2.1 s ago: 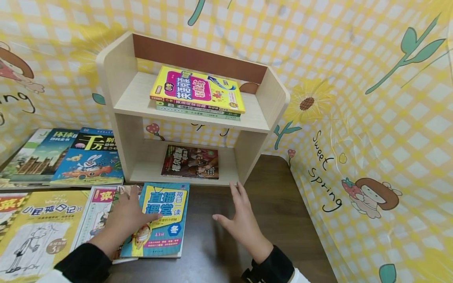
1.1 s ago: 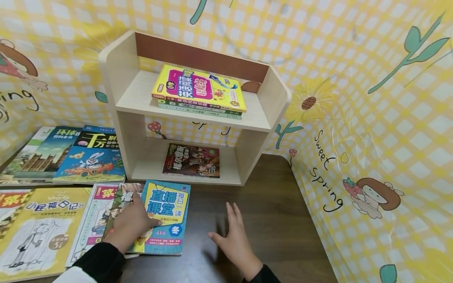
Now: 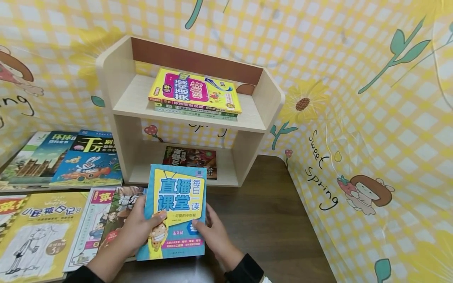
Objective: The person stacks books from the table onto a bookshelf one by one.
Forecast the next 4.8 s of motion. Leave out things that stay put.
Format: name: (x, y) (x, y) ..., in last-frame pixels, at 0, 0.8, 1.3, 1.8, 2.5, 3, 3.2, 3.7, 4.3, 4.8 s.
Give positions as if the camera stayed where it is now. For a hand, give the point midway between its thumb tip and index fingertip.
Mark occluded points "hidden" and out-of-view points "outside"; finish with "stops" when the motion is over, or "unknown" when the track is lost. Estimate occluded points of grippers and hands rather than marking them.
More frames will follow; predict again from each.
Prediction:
blue and yellow book: (175, 212) (182, 215) (188, 230) (193, 231) (194, 225) (192, 210) (191, 208) (191, 200) (183, 190) (188, 188)
left hand: (155, 202) (154, 199) (149, 197) (159, 211) (158, 213) (155, 206) (155, 204) (154, 202) (149, 197) (157, 191)
right hand: (193, 209) (199, 206) (203, 216) (205, 213) (207, 205) (218, 183) (223, 181) (217, 183) (200, 195) (203, 195)

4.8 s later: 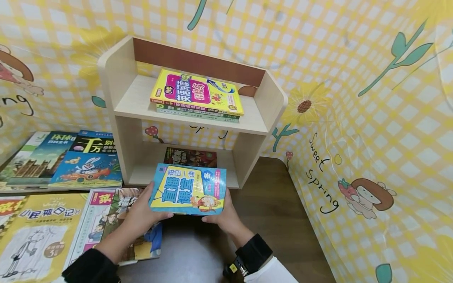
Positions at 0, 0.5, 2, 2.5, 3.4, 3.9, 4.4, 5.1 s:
blue and yellow book: (189, 189) (192, 187) (192, 169) (193, 164) (192, 160) stops
left hand: (158, 193) (165, 190) (165, 178) (165, 175) (166, 171) unknown
right hand: (204, 197) (204, 195) (203, 179) (204, 176) (204, 173) (203, 172) (204, 173) (204, 203)

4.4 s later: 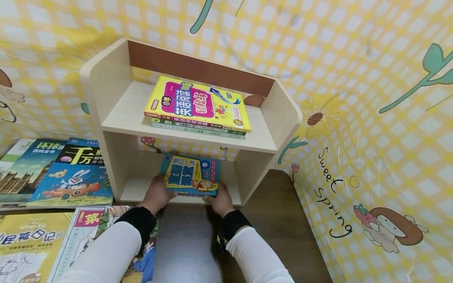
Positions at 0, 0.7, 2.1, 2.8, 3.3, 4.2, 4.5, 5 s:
blue and yellow book: (191, 175) (189, 198) stops
dark detective cartoon book: (144, 255) (144, 255) (116, 264) (142, 263) (168, 244) (172, 254) (173, 262) (180, 265)
left hand: (165, 182) (142, 208) (99, 244) (122, 226) (140, 214) (139, 208) (132, 201) (141, 213)
right hand: (203, 187) (203, 224) (183, 267) (178, 242) (193, 227) (198, 226) (200, 224) (202, 220)

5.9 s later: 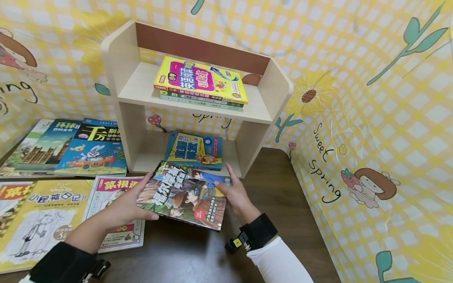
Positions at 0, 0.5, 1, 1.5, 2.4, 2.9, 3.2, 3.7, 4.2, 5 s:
dark detective cartoon book: (184, 194) (177, 181) (172, 176) (176, 167) (190, 135) (197, 113) (198, 110) (200, 104) (200, 96) (201, 86)
left hand: (151, 190) (142, 184) (135, 181) (136, 174) (146, 137) (157, 115) (157, 111) (159, 101) (161, 93) (166, 85)
right hand: (215, 171) (206, 172) (199, 177) (207, 174) (224, 149) (230, 130) (231, 125) (233, 115) (230, 107) (223, 99)

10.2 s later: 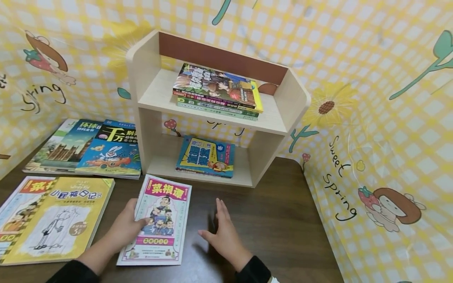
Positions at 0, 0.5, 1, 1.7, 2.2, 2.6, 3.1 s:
white book with pink title: (159, 219) (185, 207) (192, 206) (200, 217) (201, 220) (200, 219) (197, 201)
left hand: (140, 208) (163, 198) (168, 196) (163, 189) (169, 197) (168, 200) (164, 192)
right hand: (202, 211) (202, 205) (210, 202) (218, 201) (216, 200) (217, 199) (232, 182)

